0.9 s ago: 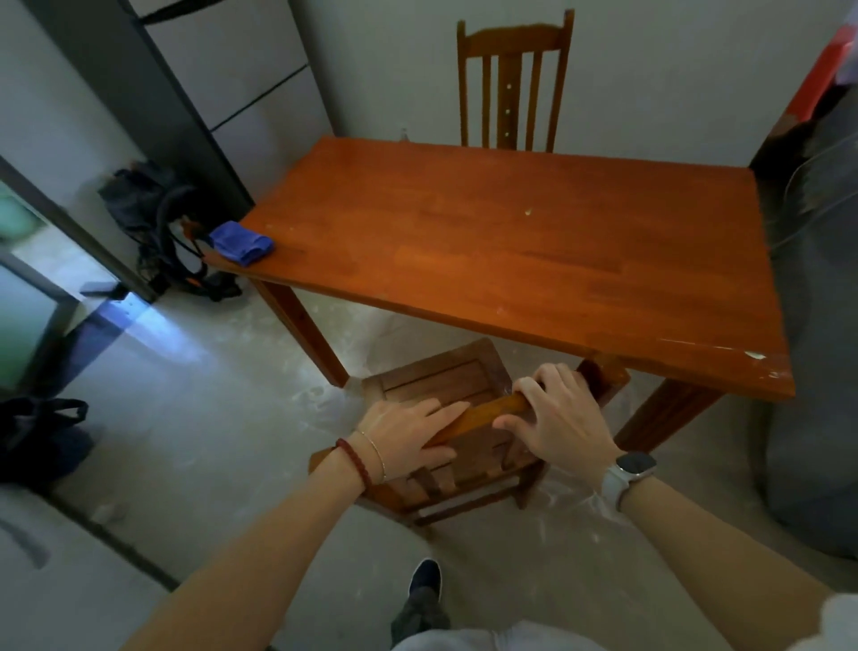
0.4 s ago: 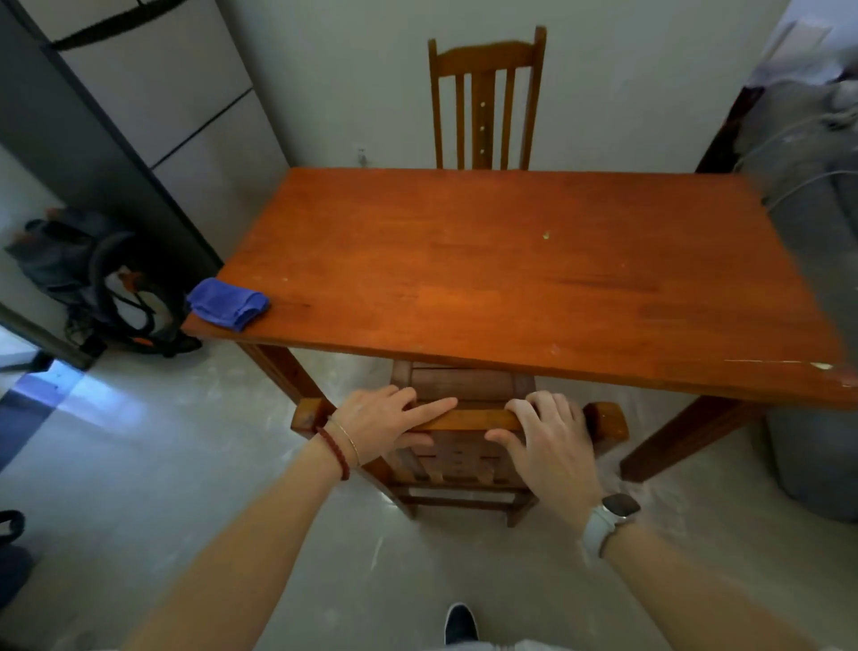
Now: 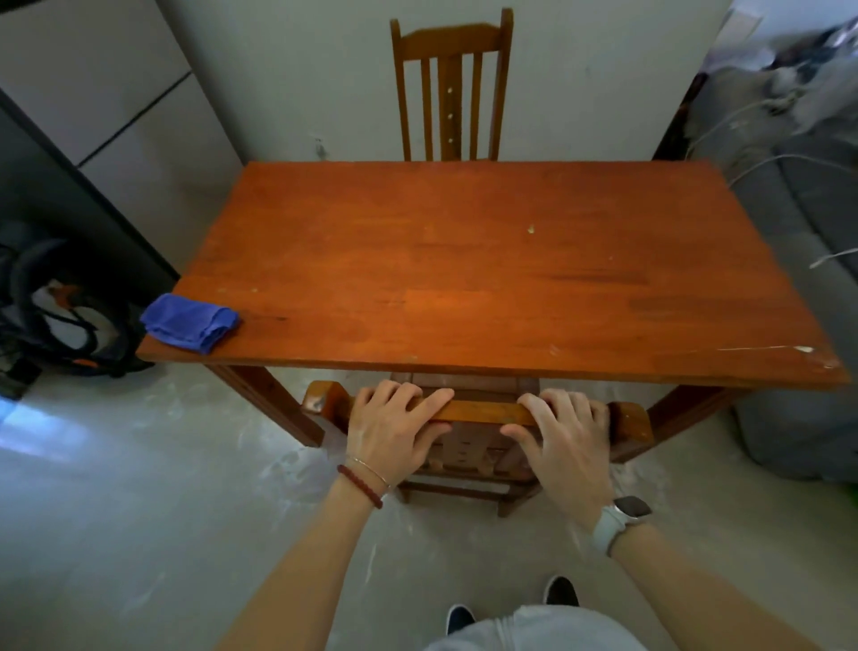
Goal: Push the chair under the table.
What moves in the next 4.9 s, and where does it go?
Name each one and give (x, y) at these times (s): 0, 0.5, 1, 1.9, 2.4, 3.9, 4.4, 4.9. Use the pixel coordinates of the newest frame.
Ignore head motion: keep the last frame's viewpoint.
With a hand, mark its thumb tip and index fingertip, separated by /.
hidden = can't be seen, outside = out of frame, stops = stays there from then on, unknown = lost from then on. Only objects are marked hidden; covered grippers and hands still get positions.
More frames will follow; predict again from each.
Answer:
wooden slat-back chair: (468, 446) (470, 414) (459, 415) (456, 396) stops
left hand: (448, 415)/(444, 386) (456, 381)/(449, 357) (443, 384)/(434, 367) outside/(852, 216) outside/(844, 165) (581, 36)/(565, 37) (483, 8)/(461, 12) (451, 27)/(428, 26)
right hand: (508, 413)/(527, 401) (511, 375)/(523, 364) (498, 384)/(508, 377) outside outside (613, 27)/(598, 29) outside (428, 35)/(422, 30)

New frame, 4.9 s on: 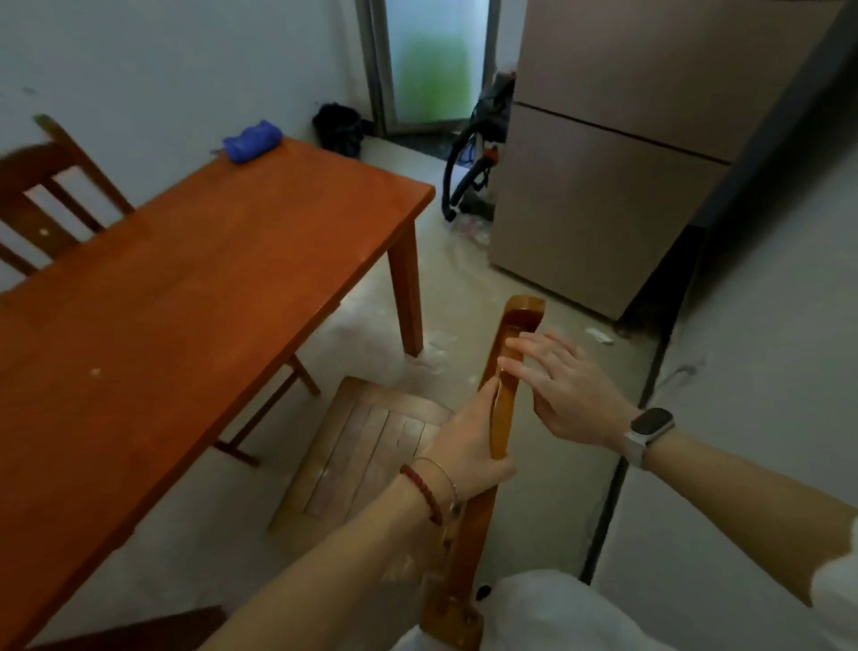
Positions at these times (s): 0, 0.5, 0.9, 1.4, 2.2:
wooden slat-back chair: (449, 483) (426, 475) (361, 496) (333, 454) (319, 414)
left hand: (525, 451)/(511, 376) (486, 456)/(472, 416) (337, 499)/(321, 460) (285, 446)/(263, 442) (273, 381)/(254, 382)
right hand: (532, 396)/(505, 359) (497, 430)/(475, 393) (382, 460)/(381, 428) (330, 403)/(331, 389) (314, 350)/(301, 334)

